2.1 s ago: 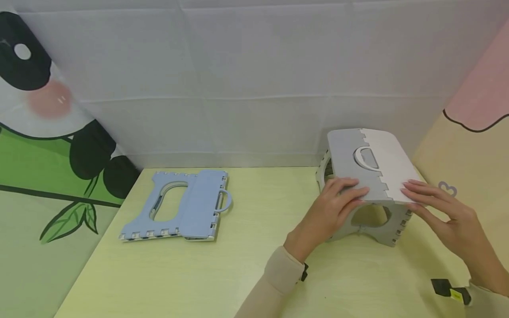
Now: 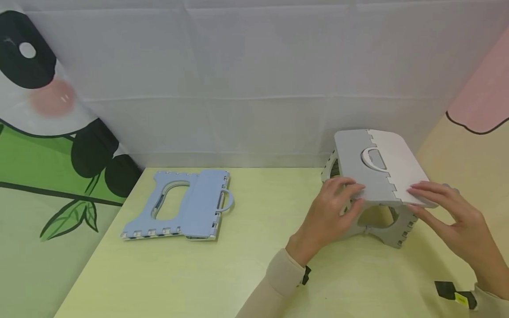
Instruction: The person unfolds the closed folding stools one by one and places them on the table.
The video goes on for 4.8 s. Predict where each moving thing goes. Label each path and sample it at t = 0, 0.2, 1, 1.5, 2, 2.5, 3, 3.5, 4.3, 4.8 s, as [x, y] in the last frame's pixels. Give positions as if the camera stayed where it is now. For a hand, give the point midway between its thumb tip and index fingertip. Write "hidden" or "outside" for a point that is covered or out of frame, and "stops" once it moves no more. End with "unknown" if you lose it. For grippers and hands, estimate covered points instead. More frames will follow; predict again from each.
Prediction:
left hand: [355, 196] [349, 195] [323, 194] [312, 197] [302, 200] [290, 205] [277, 210] [265, 216] [245, 219] [235, 218]
right hand: [405, 204] [404, 203] [386, 205] [370, 208] [347, 216] [325, 223] [310, 226] [302, 227] [289, 223] [281, 219]

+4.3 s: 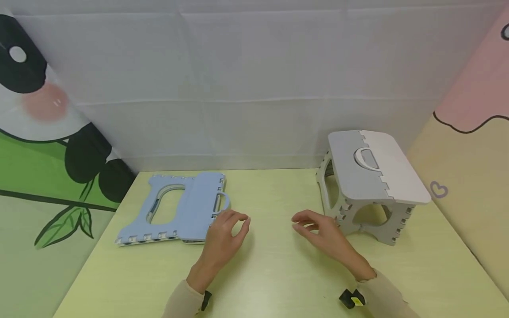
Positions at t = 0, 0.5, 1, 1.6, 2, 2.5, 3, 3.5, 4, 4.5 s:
left hand: [242, 220] [232, 220] [222, 220] [209, 219] [201, 220] [191, 220] [182, 219] [172, 221] [164, 222] [161, 223]
right hand: [285, 223] [278, 220] [270, 219] [263, 217] [255, 216] [246, 216] [240, 215] [231, 216] [227, 213] [222, 212]

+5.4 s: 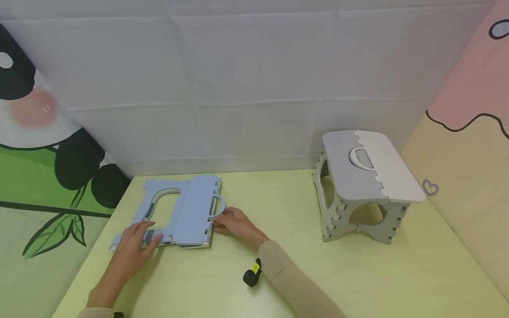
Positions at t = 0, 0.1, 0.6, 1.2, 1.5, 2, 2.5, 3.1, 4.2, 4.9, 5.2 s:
blue and white folding stool: [175, 212] [175, 212] [174, 212] [174, 212] [175, 212] [178, 213] [183, 213] [188, 215] [197, 214] [205, 211] [209, 209]
left hand: [153, 229] [153, 230] [154, 236] [154, 237] [156, 236] [159, 236] [164, 237] [167, 239] [177, 239] [185, 237] [187, 236]
right hand: [209, 216] [209, 215] [209, 213] [207, 215] [207, 215] [210, 216] [215, 215] [219, 217] [235, 207] [243, 201] [246, 197]

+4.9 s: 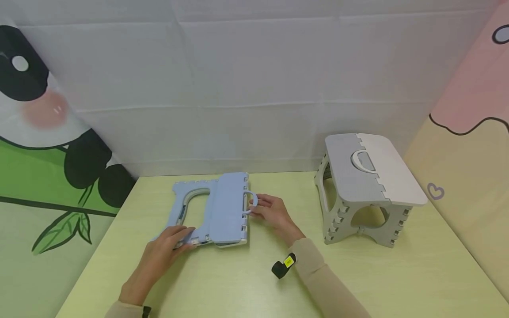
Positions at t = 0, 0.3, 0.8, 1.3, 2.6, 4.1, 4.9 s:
blue and white folding stool: [208, 211] [212, 209] [218, 206] [225, 203] [239, 194] [249, 185] [252, 183]
left hand: [187, 237] [190, 235] [196, 234] [204, 230] [218, 227] [233, 225] [243, 223]
right hand: [246, 202] [249, 198] [253, 192] [258, 185] [265, 169] [263, 152] [255, 147]

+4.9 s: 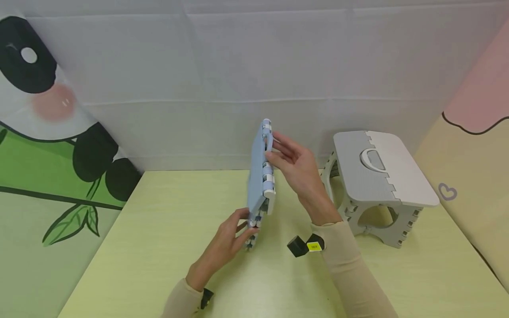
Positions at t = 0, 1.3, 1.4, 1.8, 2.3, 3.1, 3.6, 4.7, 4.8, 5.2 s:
right hand: [263, 144] [250, 148] [250, 149] [254, 155] [262, 167] [262, 184] [263, 198] [254, 220] stops

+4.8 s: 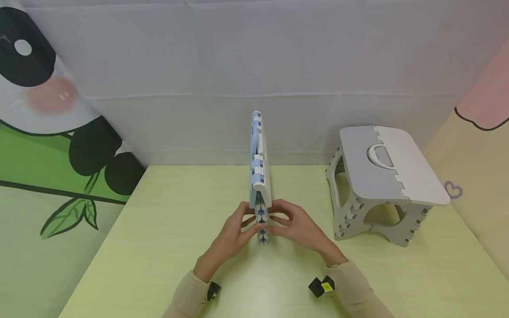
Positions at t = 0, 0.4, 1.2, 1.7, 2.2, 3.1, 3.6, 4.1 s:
left hand: [255, 215] [256, 216] [255, 216] [253, 217] [249, 217] [247, 217] [243, 218] [241, 217]
right hand: [257, 217] [256, 218] [256, 217] [259, 217] [259, 217] [268, 217] [273, 217] [277, 217]

